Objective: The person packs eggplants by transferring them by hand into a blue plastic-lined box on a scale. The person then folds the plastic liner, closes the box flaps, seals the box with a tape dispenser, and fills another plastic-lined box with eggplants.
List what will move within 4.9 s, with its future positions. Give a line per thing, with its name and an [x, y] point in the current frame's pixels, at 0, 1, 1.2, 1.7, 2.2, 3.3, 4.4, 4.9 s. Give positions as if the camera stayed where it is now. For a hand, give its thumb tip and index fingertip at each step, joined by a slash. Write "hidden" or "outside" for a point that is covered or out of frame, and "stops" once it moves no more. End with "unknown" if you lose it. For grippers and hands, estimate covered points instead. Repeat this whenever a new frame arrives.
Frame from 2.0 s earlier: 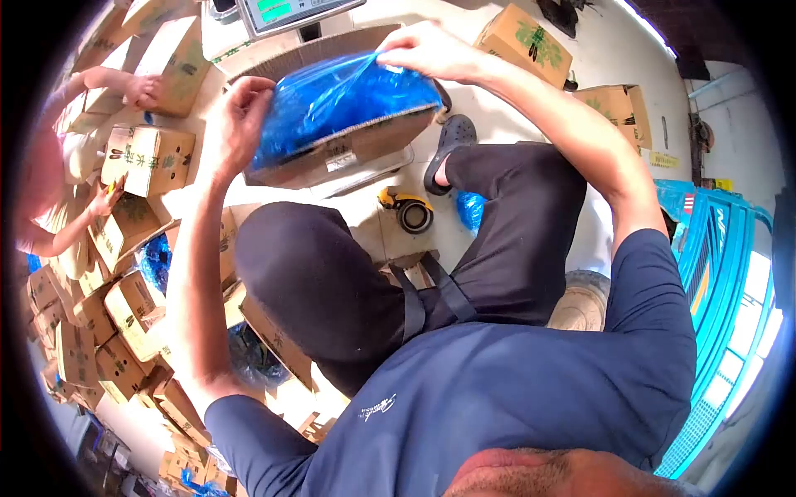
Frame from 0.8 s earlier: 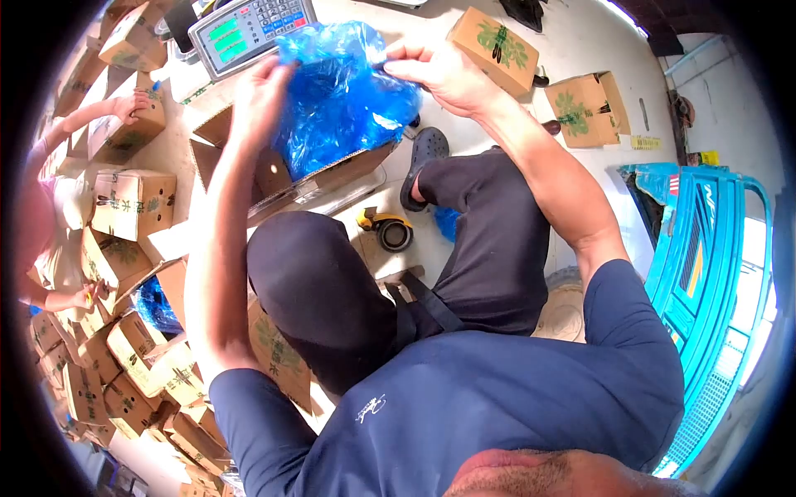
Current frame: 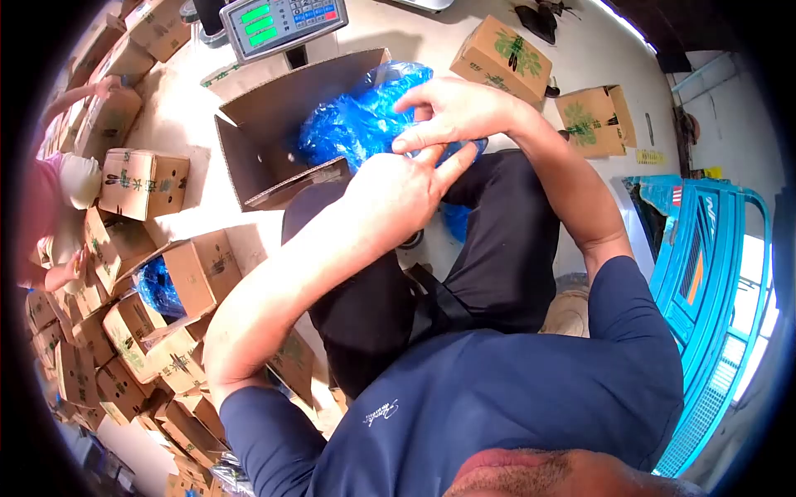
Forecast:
large blue plastic liner bag: [367, 122] [354, 127] [338, 142] [338, 152] [331, 139] [342, 112] [351, 105] [326, 119]
left hand: [426, 185]/[466, 150] [245, 228]/[231, 221] [212, 276]/[213, 233] [229, 235]/[238, 226] [193, 198]/[186, 188] [258, 161]/[267, 135] [294, 135]/[293, 130] [220, 118]/[215, 116]
right hand: [404, 141]/[404, 113] [453, 41]/[438, 47] [458, 64]/[447, 68] [437, 99]/[440, 98] [450, 46]/[444, 46] [412, 43]/[407, 23] [406, 22]/[400, 20] [357, 114]/[349, 88]

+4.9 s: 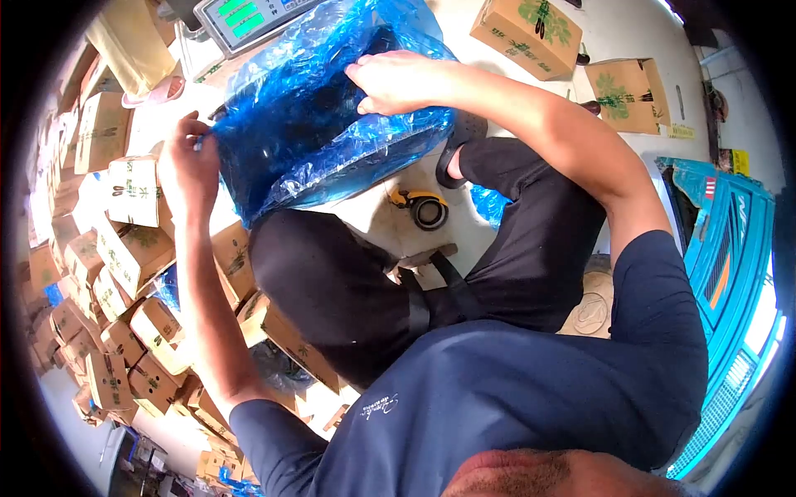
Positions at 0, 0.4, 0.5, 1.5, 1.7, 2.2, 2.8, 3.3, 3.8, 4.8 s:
large blue plastic liner bag: [330, 112] [308, 118] [290, 127] [318, 114] [318, 108] [325, 111] [307, 125] [323, 116] [326, 125] [335, 125]
left hand: [208, 132]/[203, 130] [167, 187]/[155, 162] [140, 201]/[125, 186] [157, 131]/[154, 122] [197, 104]/[206, 101] [188, 119]/[195, 110] [237, 127]/[249, 92] [301, 144]/[301, 144] [326, 134]/[325, 135] [318, 133]/[319, 131]
right hand: [364, 105]/[353, 74] [345, 125]/[339, 110] [307, 105]/[302, 89] [384, 47]/[378, 26] [379, 30]/[383, 25] [420, 7]/[414, 9] [329, 98]/[295, 84] [355, 120]/[358, 119] [337, 141]/[338, 147] [338, 130]/[344, 128]

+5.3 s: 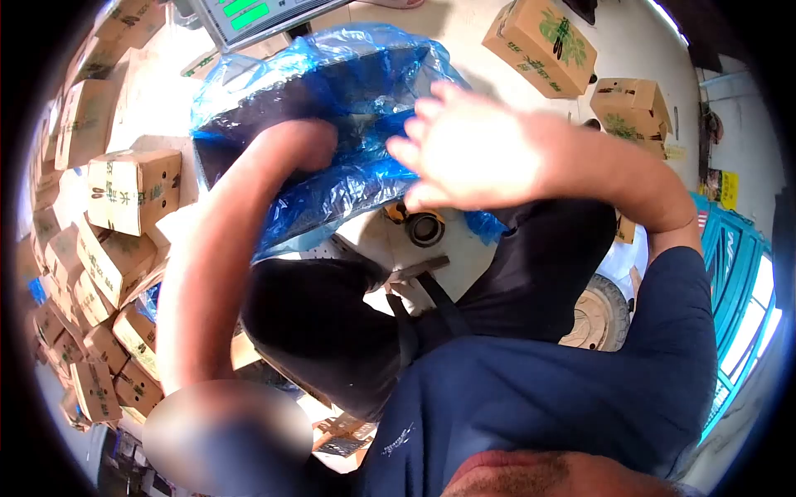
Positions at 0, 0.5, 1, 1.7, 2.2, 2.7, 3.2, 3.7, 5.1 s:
large blue plastic liner bag: [336, 134] [340, 146] [334, 146] [317, 150] stops
small cardboard box of eggplants: [155, 296] [155, 296] [155, 296] [155, 296] [185, 310] [188, 309] [176, 286] [181, 263] [182, 270]
blue plastic bag around eggplants: [149, 302] [149, 302] [149, 302] [149, 302] [149, 302] [179, 303] [174, 281] [181, 244] [184, 255]
left hand: [319, 157]/[322, 151] [324, 197]/[325, 192] [325, 169]/[322, 169] [186, 366]/[179, 361] [203, 300]/[188, 306] [251, 276]/[219, 268] [213, 246]/[203, 246] [116, 224]/[122, 212] [222, 312]/[204, 308]
right hand: [415, 195]/[410, 145] [437, 227]/[398, 196] [433, 226]/[397, 199] [393, 226]/[361, 173] [350, 254]/[329, 223] [374, 308]/[347, 281] [385, 297]/[359, 266] [369, 276]/[346, 245] [353, 266]/[335, 233]

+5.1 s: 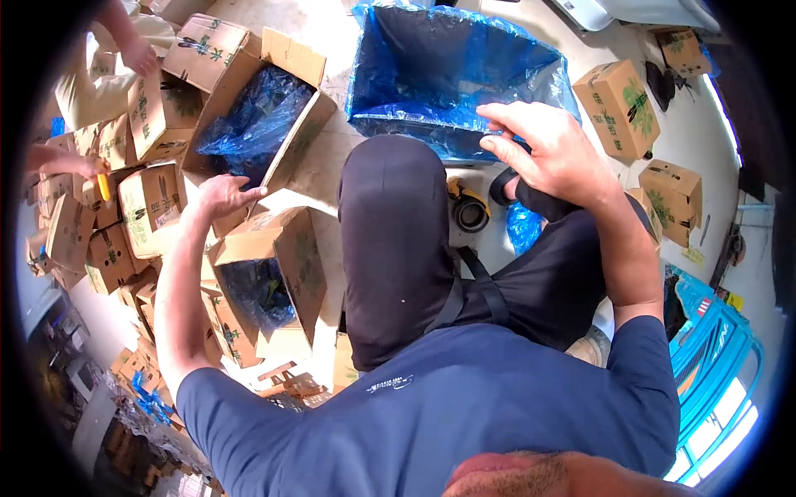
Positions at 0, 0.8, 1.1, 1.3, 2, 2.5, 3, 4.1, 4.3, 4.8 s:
small cardboard box of eggplants: [257, 124] [265, 125] [266, 126] [278, 126] [281, 125] [289, 126] stops
blue plastic bag around eggplants: [254, 124] [258, 124] [262, 125] [272, 127] [286, 128] [306, 139] [304, 141] [301, 133] [310, 128] [309, 127]
left hand: [265, 190]/[241, 185] [272, 199]/[256, 189] [285, 179]/[277, 181] [320, 158]/[308, 163] [280, 154]/[275, 154] [370, 183]/[367, 162] [346, 210]/[347, 202] [282, 120]/[292, 110] [277, 109]/[275, 92] [250, 113]/[233, 98]
right hand: [491, 144]/[486, 115] [490, 153]/[484, 121] [504, 151]/[498, 116] [502, 153]/[497, 118] [499, 153]/[493, 117] [475, 158]/[468, 123] [492, 169]/[486, 132] [298, 120]/[299, 118] [315, 118]/[316, 117] [310, 57]/[307, 57]

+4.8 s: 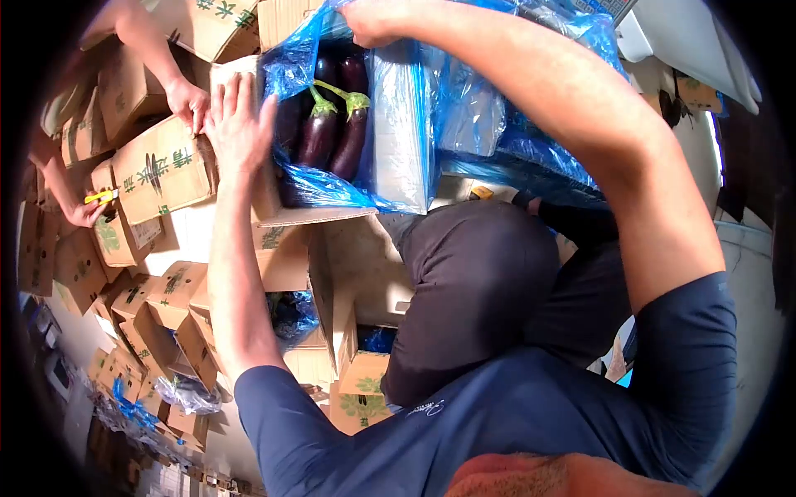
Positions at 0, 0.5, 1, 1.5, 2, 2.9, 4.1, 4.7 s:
blue plastic bag around eggplants: [342, 122] [346, 114] [332, 109] [337, 108] [338, 98] stops
purple eggplant: [318, 137] [318, 137] [318, 137] [318, 137] [318, 137] [318, 137] [474, 203] [712, 175]
left hand: [270, 98]/[246, 73] [299, 97]/[286, 66] [234, 48]/[228, 52] [249, 22]/[256, 20] [317, 177]/[353, 154] [324, 168]/[306, 160] [491, 103]/[540, 91] [618, 156]/[609, 113]
right hand: [360, 33]/[353, 31] [346, 45]/[299, 37] [372, 23]/[352, 8] [386, 11]/outside [411, 71]/[390, 37] [632, 202]/[634, 165] [650, 242]/[674, 203] [720, 231]/[731, 179]

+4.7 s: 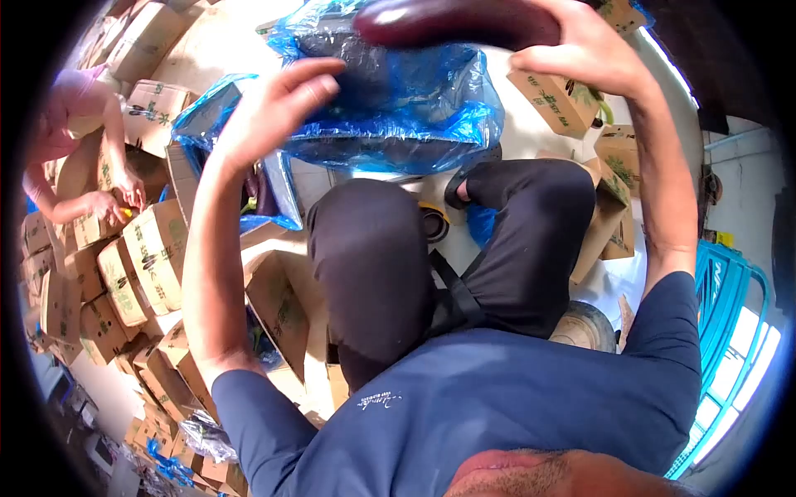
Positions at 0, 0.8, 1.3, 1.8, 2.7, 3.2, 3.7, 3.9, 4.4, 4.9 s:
purple eggplant: [458, 22] [355, 97] [362, 103] [354, 100] stops
purple eggplant: [264, 193] [264, 193] [264, 193] [231, 177] [410, 45] [353, 121] [342, 126] hidden hidden hidden
purple eggplant: [217, 175] [217, 175] [217, 175] [217, 175] [217, 175] [217, 175] [217, 175] [216, 171] [217, 164] [176, 102]
left hand: [335, 92]/[340, 68] [331, 148]/[345, 138] [223, 157]/[223, 160] [233, 187]/[237, 170] [285, 121]/[286, 106] [321, 141]/[330, 124] [227, 173]/[210, 177] [231, 180]/[208, 178] [226, 175]/[206, 177] [219, 131]/[162, 92]
right hand: [521, 59]/[499, 6] [364, 102]/[370, 103] [369, 113]/[383, 113] [395, 82]/[394, 73] [419, 47]/[433, 49] [360, 138]/[367, 133] [359, 125]/[357, 118] [363, 93]/[351, 82] [441, 142]/[416, 115] [389, 98]/[369, 55]

